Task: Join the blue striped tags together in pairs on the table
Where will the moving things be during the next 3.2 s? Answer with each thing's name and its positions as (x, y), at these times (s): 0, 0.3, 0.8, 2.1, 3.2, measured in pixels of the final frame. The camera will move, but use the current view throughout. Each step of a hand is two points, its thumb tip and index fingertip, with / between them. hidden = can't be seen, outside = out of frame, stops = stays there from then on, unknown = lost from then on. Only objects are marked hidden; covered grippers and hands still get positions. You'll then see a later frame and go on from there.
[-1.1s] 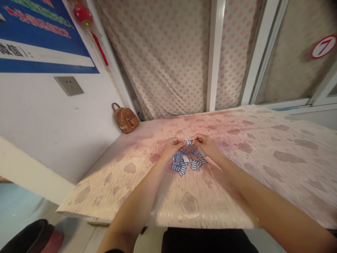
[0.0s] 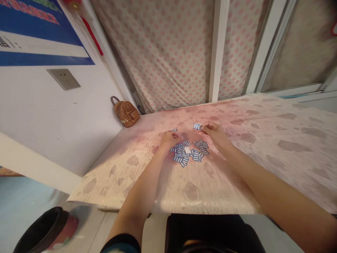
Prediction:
blue striped tag: (186, 143) (187, 143) (186, 133) (190, 130) (189, 129)
left hand: (180, 139)/(178, 139) (187, 144)/(183, 142) (186, 132)/(185, 133) (192, 129)/(192, 129) (191, 129)/(191, 130)

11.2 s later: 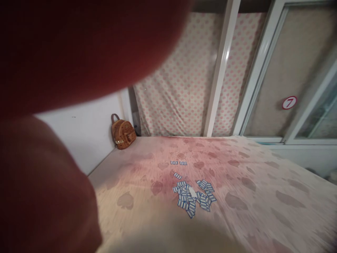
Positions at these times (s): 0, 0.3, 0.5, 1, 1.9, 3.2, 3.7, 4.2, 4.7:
blue striped tag: (177, 176) (177, 176) (177, 176) (177, 176) (177, 176) (177, 176) (177, 176) (177, 176) (185, 178)

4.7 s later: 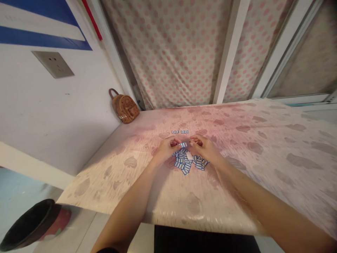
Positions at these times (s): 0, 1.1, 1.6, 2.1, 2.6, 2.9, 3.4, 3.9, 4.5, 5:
blue striped tag: (183, 145) (207, 130) (206, 131) (206, 131) (196, 139) (196, 140) (203, 133) (204, 134) (194, 147) (193, 147)
blue striped tag: hidden (181, 146) (186, 151) (187, 146) (190, 138) (186, 141) (181, 144) (182, 145) (189, 146) (186, 141)
left hand: (182, 146)/(182, 144) (178, 143)/(175, 142) (191, 155)/(184, 153) (188, 148)/(188, 148) (185, 142)/(188, 140) (189, 141)/(189, 136) (176, 141)/(178, 138) (182, 151)/(181, 150) (189, 146)/(185, 150) (185, 141)/(181, 141)
right hand: (191, 143)/(190, 140) (210, 132)/(210, 135) (210, 132)/(210, 136) (209, 132)/(210, 136) (198, 140)/(200, 142) (198, 140)/(201, 143) (205, 135)/(209, 140) (206, 134)/(208, 139) (195, 145)/(198, 147) (195, 146)/(198, 148)

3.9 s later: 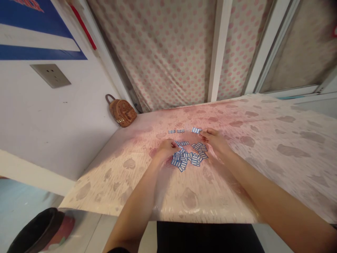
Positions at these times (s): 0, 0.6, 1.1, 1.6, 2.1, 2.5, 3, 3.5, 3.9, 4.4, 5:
blue striped tag: (196, 131) (187, 144) (187, 144) hidden hidden hidden hidden hidden hidden hidden hidden
blue striped tag: (179, 144) (184, 144) (182, 139) (176, 139) (178, 140) (189, 139) (193, 134) (195, 132) (194, 132) (192, 135) (188, 139)
blue striped tag: hidden hidden hidden hidden hidden hidden hidden hidden (189, 146) (183, 137) (185, 140)
left hand: (179, 149)/(177, 148) (185, 144)/(181, 148) (180, 139)/(177, 140) (172, 138)/(173, 139) (175, 139)/(175, 140) (187, 146)/(185, 146) (185, 163)/(182, 162) (196, 161)/(192, 157) (188, 147)/(187, 147) (180, 137)/(181, 138) (184, 138)/(186, 138)
right hand: (199, 132)/(202, 136) (189, 142)/(193, 144) (190, 144)/(193, 145) (191, 154)/(194, 152) (190, 149)/(191, 152) (191, 140)/(194, 142) (196, 136)/(197, 137) (198, 133)/(198, 135) (198, 133)/(198, 136) (194, 135)/(194, 136) (193, 139)/(195, 141)

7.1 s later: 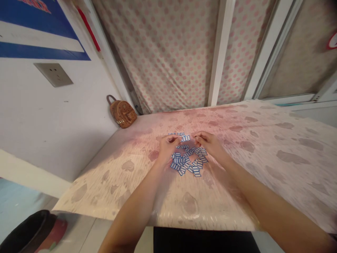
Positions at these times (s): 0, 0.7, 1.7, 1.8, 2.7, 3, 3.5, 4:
right hand: (197, 138)/(195, 140) (202, 150)/(198, 146) (203, 154)/(205, 150) (202, 155)/(201, 150) (201, 163)/(197, 163) (200, 152)/(198, 154) (202, 145)/(198, 148) (202, 156)/(203, 156)

